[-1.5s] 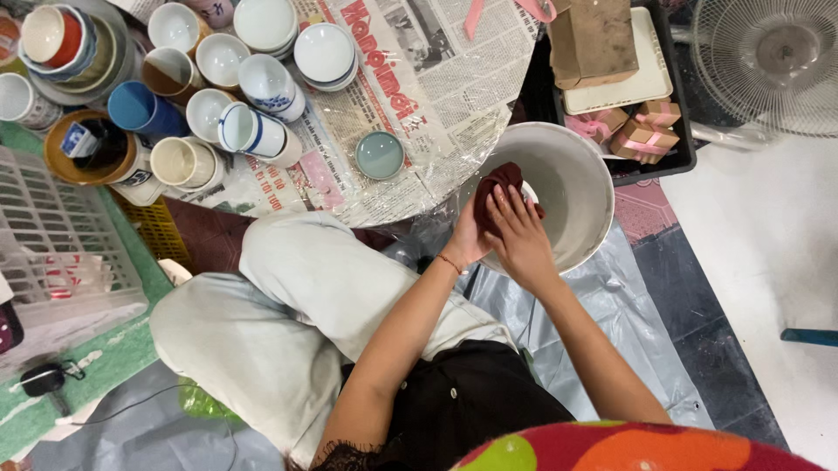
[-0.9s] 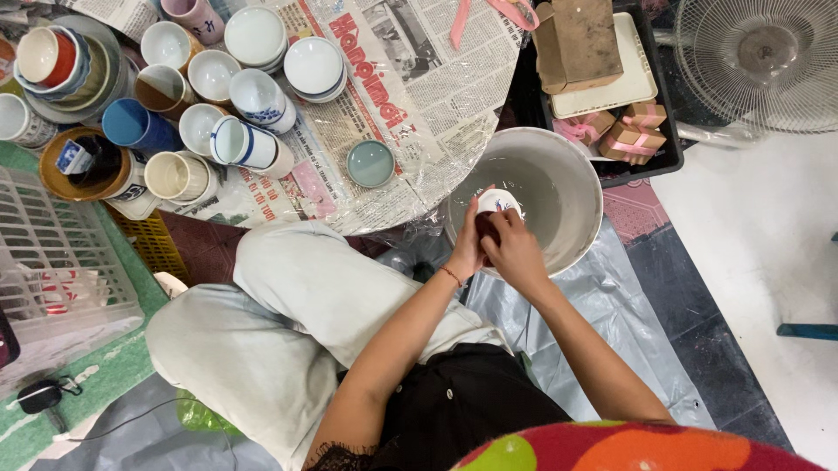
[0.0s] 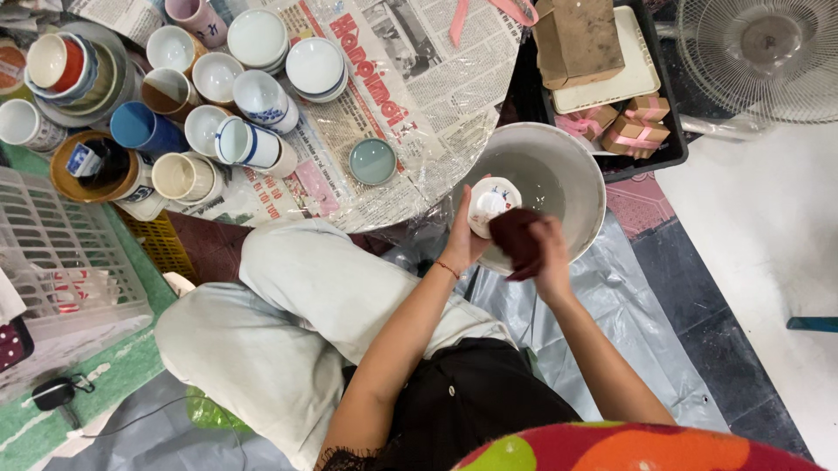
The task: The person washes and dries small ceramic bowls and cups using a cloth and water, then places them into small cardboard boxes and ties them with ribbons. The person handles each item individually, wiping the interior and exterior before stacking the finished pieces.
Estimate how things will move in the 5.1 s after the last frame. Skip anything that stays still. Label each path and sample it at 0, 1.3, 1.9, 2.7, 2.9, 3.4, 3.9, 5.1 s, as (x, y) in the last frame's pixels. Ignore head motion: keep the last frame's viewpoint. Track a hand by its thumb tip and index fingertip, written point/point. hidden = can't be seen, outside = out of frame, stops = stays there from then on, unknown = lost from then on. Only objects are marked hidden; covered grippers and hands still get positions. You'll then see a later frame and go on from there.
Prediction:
dark red cloth: (519, 241) (515, 242) (494, 238) (565, 194) (545, 228) (542, 234) (508, 221) (515, 232)
small white saucer with red pattern: (494, 207) (503, 247) (517, 228) (518, 213) (503, 227) (503, 228) (524, 213) (503, 192)
left hand: (461, 190)/(489, 180) (498, 207)/(489, 213) (461, 193)/(469, 226) (477, 197)/(514, 224) (483, 201)/(504, 207) (487, 208)/(502, 218) (486, 213)/(499, 215) (469, 195)/(485, 194)
right hand: (540, 229)/(536, 220) (517, 220)/(510, 216) (531, 214)/(515, 202) (539, 225)/(551, 220) (515, 254)/(513, 256) (513, 264)/(510, 261) (493, 257)/(484, 243) (503, 241)/(510, 229)

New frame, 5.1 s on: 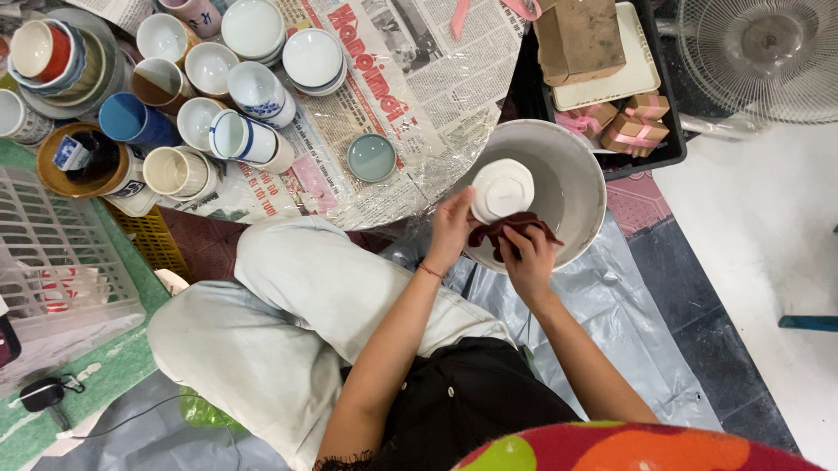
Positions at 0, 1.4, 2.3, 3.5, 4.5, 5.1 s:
dark red cloth: (513, 232) (497, 213) (501, 206) (522, 239) (489, 209) (473, 228)
small white saucer with red pattern: (501, 191) (488, 191) (488, 190) (505, 244) (477, 209) (478, 194)
left hand: (467, 193)/(483, 193) (470, 194)/(477, 198) (461, 188)/(474, 188) (494, 210)/(498, 215) (455, 188)/(497, 185) (451, 192)/(475, 179)
right hand: (501, 240)/(508, 228) (503, 194)/(509, 187) (521, 187)/(510, 183) (509, 216)/(510, 226) (488, 223)/(493, 208) (463, 231)/(468, 211)

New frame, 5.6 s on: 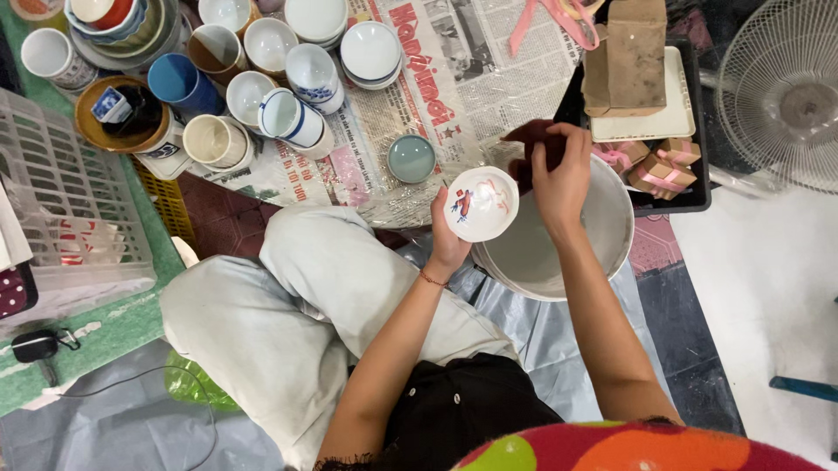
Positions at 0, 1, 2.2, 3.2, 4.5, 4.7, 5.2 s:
dark red cloth: (536, 149) (503, 138) stops
small white saucer with red pattern: (481, 204) (386, 126) (386, 97) (373, 97) hidden hidden hidden
small blue-green teacup: (411, 158) (411, 158) (411, 158) (411, 158) (538, 212) (540, 221) (519, 234)
left hand: (440, 191)/(475, 180) (352, 130)/(373, 121) (365, 105)/(361, 96) (383, 113)/(359, 102) (513, 214)/(510, 192) (509, 226)/(497, 205) (504, 214)/(492, 203)
right hand: (540, 145)/(554, 131) (411, 53)/(396, 63) (421, 52)/(408, 46) (404, 53)/(396, 49) (546, 215)/(549, 215) (553, 224)/(557, 223) (533, 237)/(530, 239)

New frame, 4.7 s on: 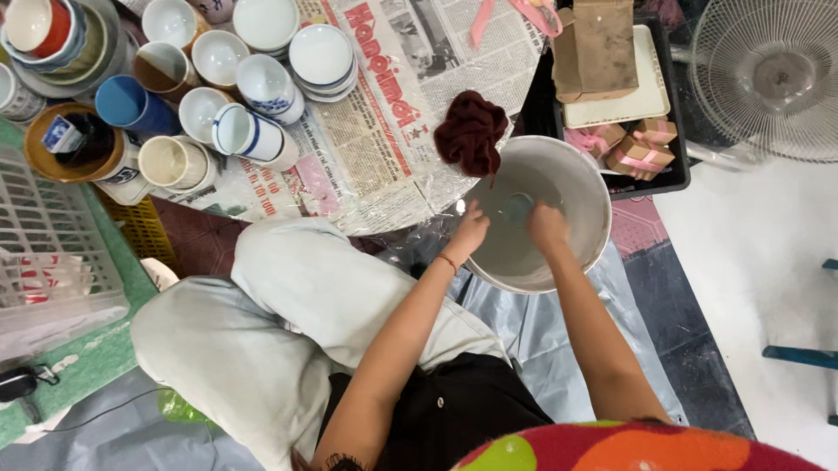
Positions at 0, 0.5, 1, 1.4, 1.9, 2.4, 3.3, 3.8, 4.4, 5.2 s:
small blue-green teacup: (519, 209) (497, 224) (504, 224) (510, 231) (501, 222) (506, 222) (498, 224) (503, 223) (505, 220) (502, 214)
left hand: (488, 216)/(476, 195) (483, 205)/(470, 194) (486, 207)/(504, 211) (490, 214)/(506, 223) (478, 207)/(502, 215) (482, 206)/(492, 213) (479, 211)/(476, 212) (485, 202)/(496, 209) (487, 204)/(499, 211) (492, 216)/(493, 214)
right hand: (533, 211)/(536, 209) (513, 226)/(510, 228) (509, 238)/(525, 206) (500, 266)/(508, 223) (506, 270)/(505, 236) (497, 250)/(499, 236) (517, 216)/(508, 215) (522, 204)/(510, 216) (526, 204)/(511, 212) (509, 211)/(506, 211)

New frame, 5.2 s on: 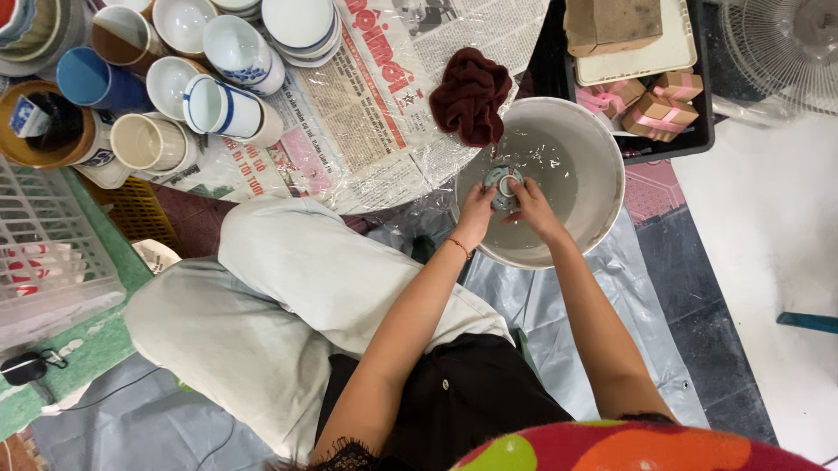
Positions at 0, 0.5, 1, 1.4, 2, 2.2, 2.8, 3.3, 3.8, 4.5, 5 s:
left hand: (493, 188)/(495, 185) (484, 193)/(467, 176) (476, 175)/(480, 170) (482, 172)/(491, 174) (506, 190)/(500, 177) (495, 175)/(494, 177) (484, 170)/(488, 179) (482, 172)/(490, 178) (483, 173)/(487, 181) (484, 172)/(492, 178) (478, 173)/(480, 168)
right hand: (511, 182)/(508, 182) (486, 194)/(497, 179) (503, 187)/(500, 173) (511, 181)/(506, 159) (524, 170)/(512, 178) (523, 171)/(512, 178) (537, 178)/(534, 186) (517, 179)/(497, 176) (527, 186)/(527, 191) (520, 171)/(523, 163) (533, 164)/(520, 165)

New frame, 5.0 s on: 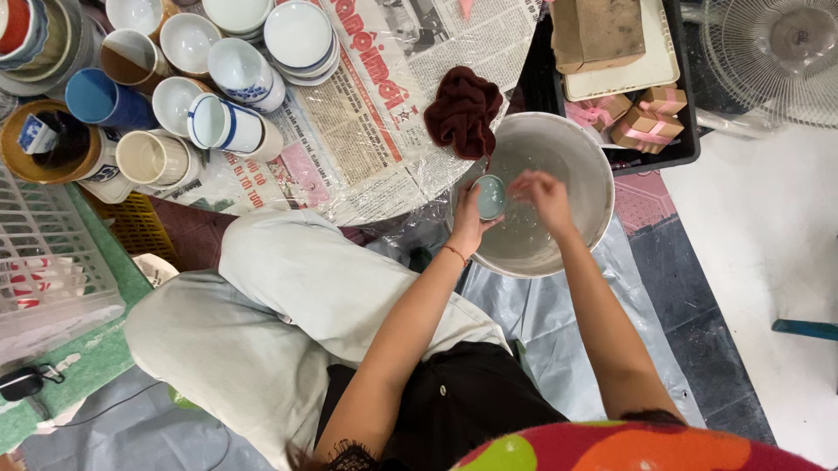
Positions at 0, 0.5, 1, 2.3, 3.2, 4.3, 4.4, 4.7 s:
dark red cloth: (462, 114) (462, 114) (462, 114) (462, 114) (572, 242) (508, 242) stops
left hand: (477, 187)/(479, 182) (471, 185)/(483, 180) (474, 185)/(485, 187) (512, 228)/(521, 216) (500, 199)/(537, 204) (504, 234)/(504, 232) (502, 236)/(503, 230) (512, 249)/(516, 226)
right hand: (530, 179)/(517, 179) (520, 191)/(515, 202) (501, 222)/(500, 196) (492, 160)/(522, 135) (639, 203)/(628, 195) (523, 255)/(526, 237) (529, 254)/(530, 236) (541, 252)/(539, 233)

